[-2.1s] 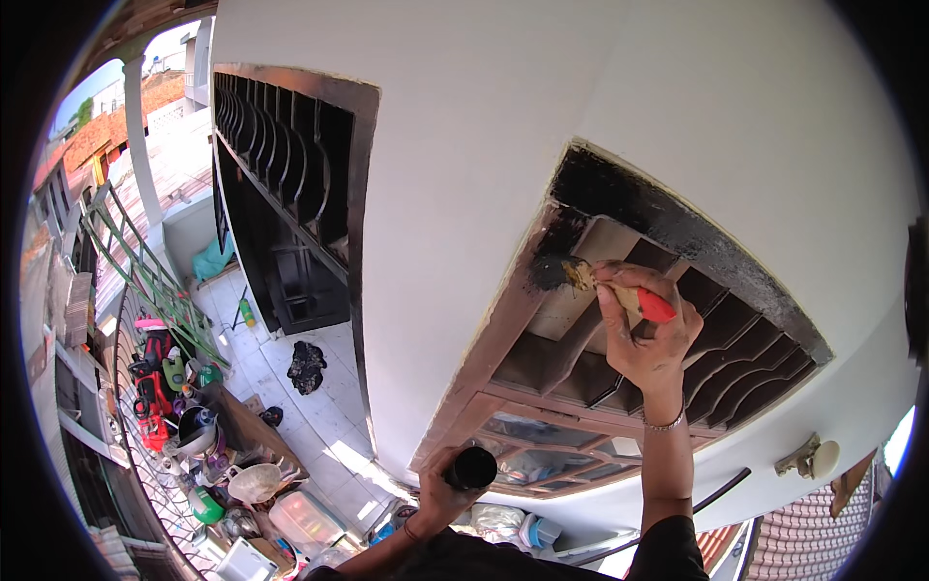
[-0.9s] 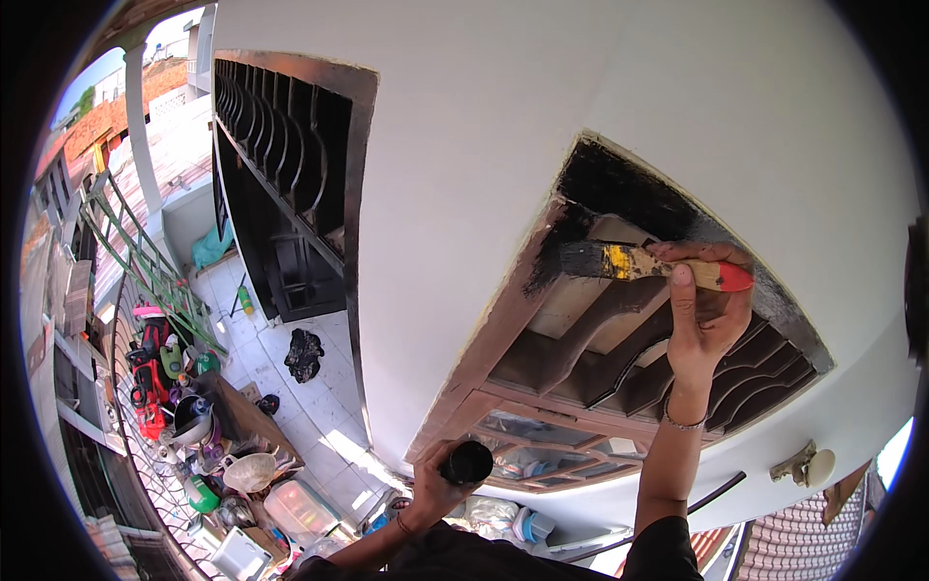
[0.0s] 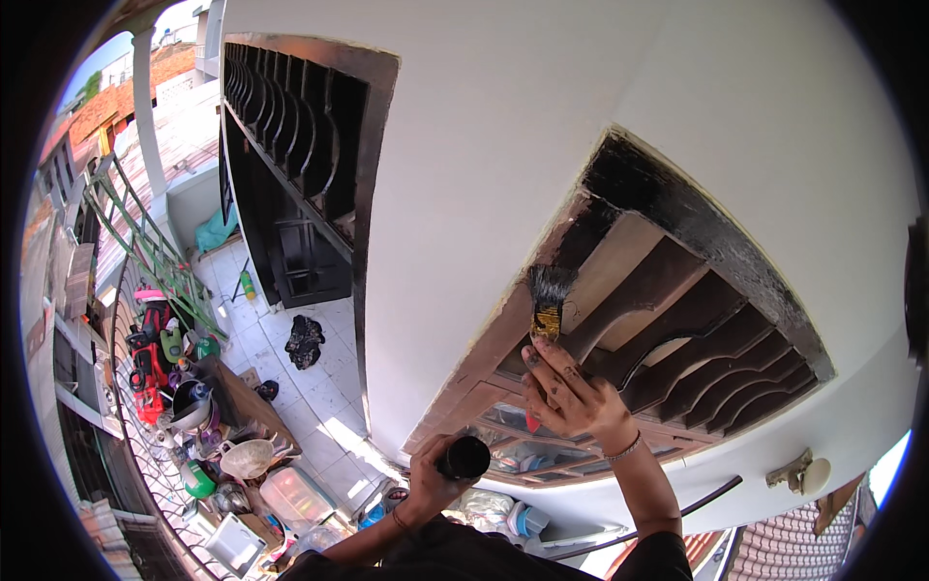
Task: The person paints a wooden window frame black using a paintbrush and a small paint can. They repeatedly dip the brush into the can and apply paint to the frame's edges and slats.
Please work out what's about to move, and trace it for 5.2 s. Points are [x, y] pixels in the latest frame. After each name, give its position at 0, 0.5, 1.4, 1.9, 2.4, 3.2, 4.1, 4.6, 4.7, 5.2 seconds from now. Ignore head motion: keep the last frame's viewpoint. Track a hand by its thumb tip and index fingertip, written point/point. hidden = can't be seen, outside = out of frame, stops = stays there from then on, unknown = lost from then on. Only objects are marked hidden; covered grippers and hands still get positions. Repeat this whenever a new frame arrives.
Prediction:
wooden paintbrush with red tip: [544, 337] [627, 314] [578, 362] [535, 367] [545, 363] [561, 350] [685, 281] [569, 311] [604, 286] [565, 337]
small black paint can: [466, 461] [465, 462] [453, 458] [444, 454] [432, 450] [428, 449] [435, 457] stops
right hand: [532, 381]/[535, 380] [615, 330]/[633, 323] [572, 376]/[591, 371] [546, 374]/[556, 370] [547, 371]/[560, 366] [556, 358]/[566, 357] [659, 303]/[718, 295] [576, 304]/[610, 290] [619, 272]/[651, 262] [575, 327]/[599, 308]

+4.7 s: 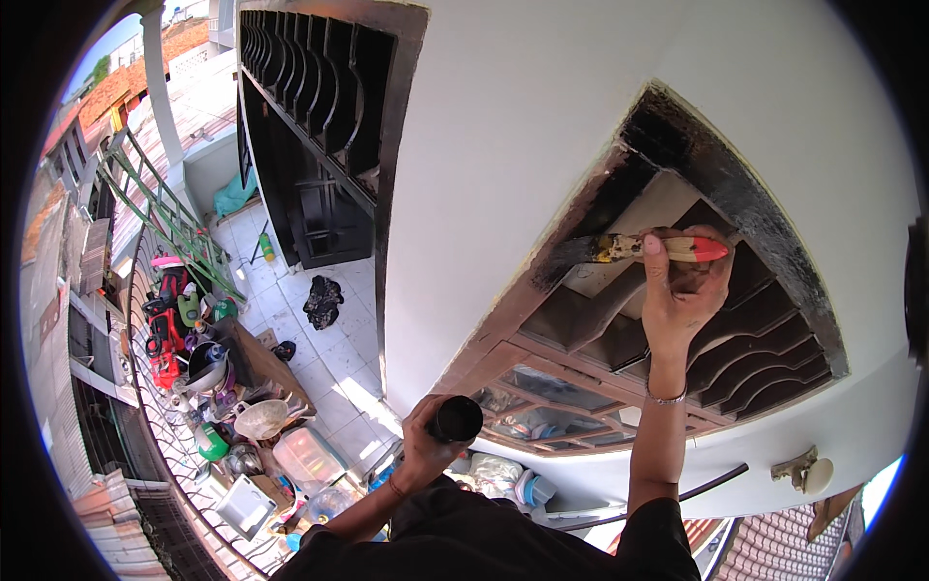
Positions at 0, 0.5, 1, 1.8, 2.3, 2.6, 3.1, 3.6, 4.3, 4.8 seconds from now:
wooden paintbrush with red tip: [636, 248] [593, 298] [672, 290] [689, 242] [611, 279] [614, 292] [640, 390] [626, 467] [668, 484] [651, 437]
small black paint can: [454, 420] [454, 418] [453, 416] [462, 417] [454, 416] [454, 415] [465, 402] [580, 421] [592, 457] [541, 451]
left hand: [473, 427]/[457, 405] [468, 435]/[456, 400] [469, 432]/[456, 400] [479, 430]/[467, 398] [468, 429]/[457, 397] [470, 429]/[456, 397] [488, 412]/[471, 394] [585, 434]/[586, 403] [603, 477]/[599, 443] [562, 460]/[548, 439]
right hand: [651, 235]/[684, 228] [604, 288]/[629, 271] [700, 311]/[735, 316] [723, 238]/[746, 238] [616, 285]/[641, 279] [593, 339]/[596, 346] [644, 410]/[658, 411] [630, 480]/[640, 488] [662, 493]/[673, 489] [663, 452]/[660, 449]

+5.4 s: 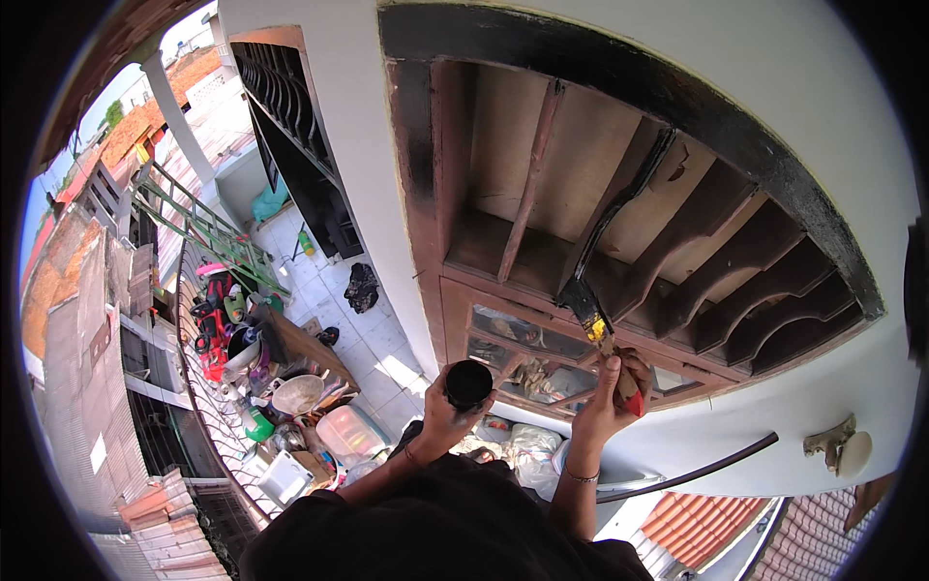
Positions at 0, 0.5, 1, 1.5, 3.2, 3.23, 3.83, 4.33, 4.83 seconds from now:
wooden paintbrush with red tip: [608, 349] [610, 159] [606, 196] [498, 183] [531, 237] [538, 230] [531, 228] [599, 203] [555, 207]
small black paint can: [467, 385] [463, 371] [446, 363] [442, 357] [453, 369] [453, 370] [448, 367] [448, 367] [437, 362]
left hand: [493, 395]/[474, 372] [488, 384]/[470, 358] [472, 374]/[454, 352] [467, 368]/[451, 349] [477, 383]/[462, 354] [476, 383]/[461, 354] [469, 379]/[456, 351] [469, 381]/[454, 355] [461, 376]/[447, 355]
right hand: [614, 358]/[618, 359] [618, 165]/[629, 171] [602, 191]/[613, 203] [481, 203]/[477, 195] [525, 244]/[524, 254] [527, 236]/[526, 247] [547, 231]/[539, 235] [577, 213]/[585, 227] [568, 212]/[578, 223]

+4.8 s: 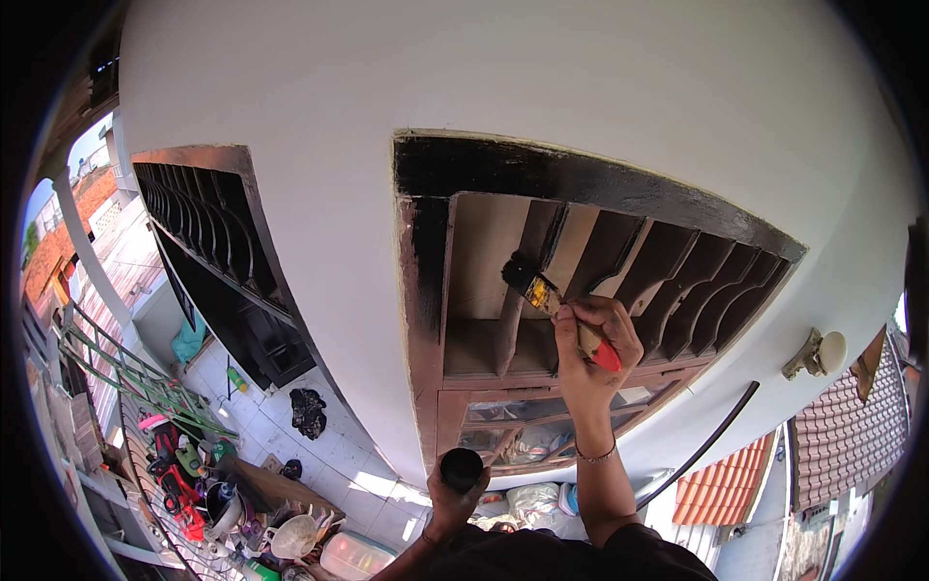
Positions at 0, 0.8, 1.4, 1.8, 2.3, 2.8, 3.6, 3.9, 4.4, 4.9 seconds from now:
wooden paintbrush with red tip: [560, 308] [551, 341] [544, 323] [553, 345] [594, 311] [573, 296] [574, 303] [583, 303] [614, 295] [624, 274]
small black paint can: [460, 469] [451, 473] [447, 474] [442, 478] [446, 477] [453, 480] [463, 473] [463, 469] [463, 468] [470, 470]
right hand: [573, 309]/[584, 314] [549, 345]/[558, 343] [541, 344]/[548, 343] [551, 351]/[559, 349] [582, 321]/[595, 323] [570, 308]/[577, 312] [573, 302]/[575, 305] [586, 296]/[589, 302] [618, 290]/[639, 305] [659, 251]/[644, 282]

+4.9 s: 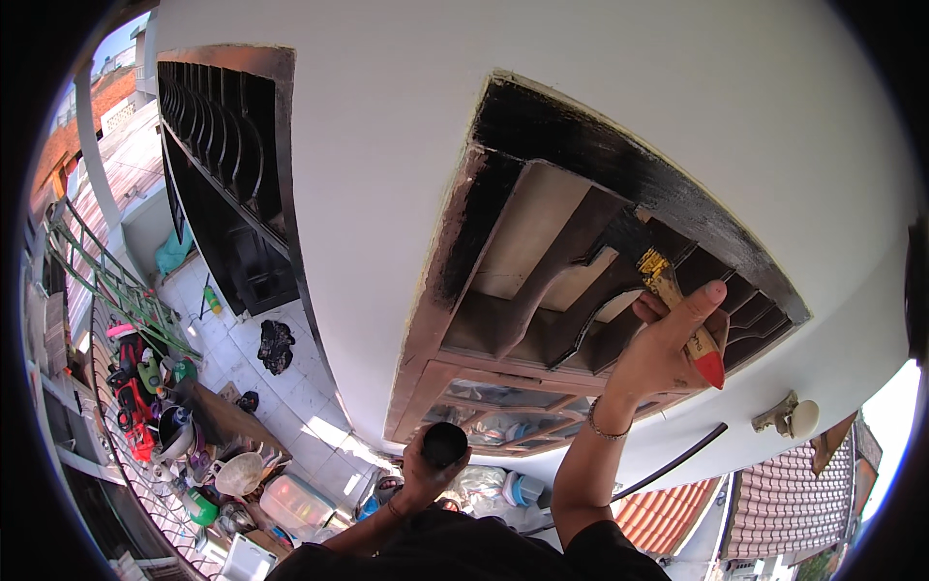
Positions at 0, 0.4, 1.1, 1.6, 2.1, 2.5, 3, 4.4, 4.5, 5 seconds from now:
wooden paintbrush with red tip: [669, 290] [660, 316] [610, 297] [612, 294] [583, 343] [600, 342] [586, 321] [540, 323] [506, 322] [550, 325]
small black paint can: [443, 446] [433, 446] [454, 444] [447, 444] [440, 441] [433, 443] [441, 445] [428, 450] [421, 447] [427, 453]
left hand: [470, 453]/[445, 431] [462, 453]/[437, 431] [480, 453]/[458, 430] [475, 451]/[451, 430] [469, 448]/[446, 428] [461, 450]/[441, 432] [469, 451]/[447, 430] [458, 455]/[437, 443] stops
right hand: [712, 280]/[681, 303] [681, 310]/[676, 329] [609, 295]/[618, 316] [611, 289]/[621, 311] [581, 345]/[594, 365] [587, 347]/[601, 369] [580, 327]/[594, 342] [529, 331]/[541, 352] [499, 332]/[514, 348] [548, 328]/[553, 345]

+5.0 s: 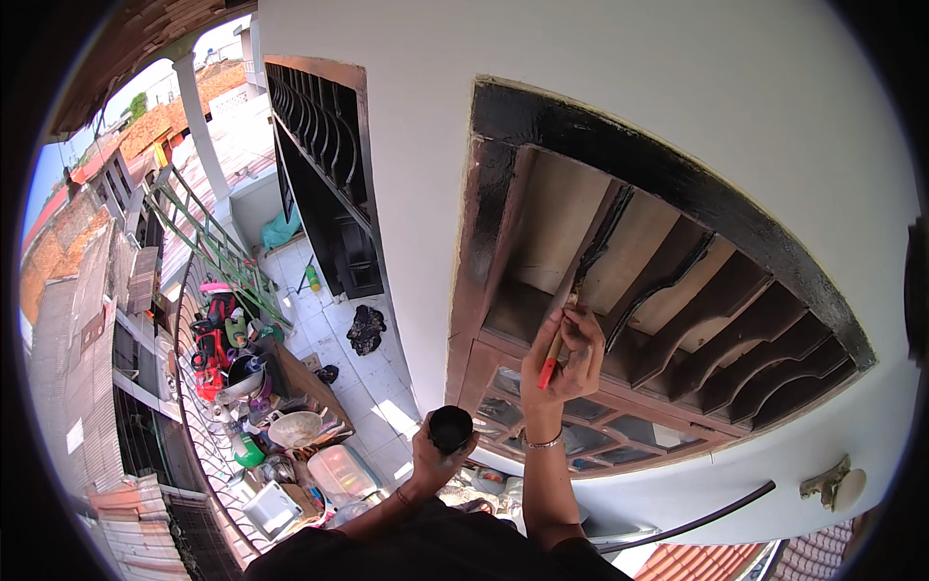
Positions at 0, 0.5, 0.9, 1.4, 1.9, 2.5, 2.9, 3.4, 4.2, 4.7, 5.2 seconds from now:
wooden paintbrush with red tip: [566, 314] [568, 314] [620, 336] [590, 329] [592, 323] [536, 310] [614, 341] [622, 340] [560, 327] [600, 338] [577, 334]
small black paint can: [450, 428] [440, 427] [447, 425] [447, 423] [443, 425] [446, 422] [446, 421] [445, 416] [442, 417] [442, 414] [433, 413]
left hand: [477, 437]/[457, 422] [468, 434]/[446, 417] [475, 433]/[454, 414] [475, 432]/[455, 415] [471, 431]/[451, 415] [472, 431]/[454, 413] [473, 429]/[453, 411] [472, 425]/[454, 408] [469, 426]/[452, 412] [467, 425]/[458, 409] [458, 421]/[451, 407]
right hand: [563, 316]/[567, 335] [562, 316]/[565, 333] [612, 335]/[609, 352] [580, 332]/[584, 345] [583, 327]/[585, 339] [533, 314]/[537, 325] [597, 339]/[598, 352] [609, 335]/[611, 349] [557, 330]/[562, 342] [593, 340]/[598, 356] [570, 337]/[575, 351]

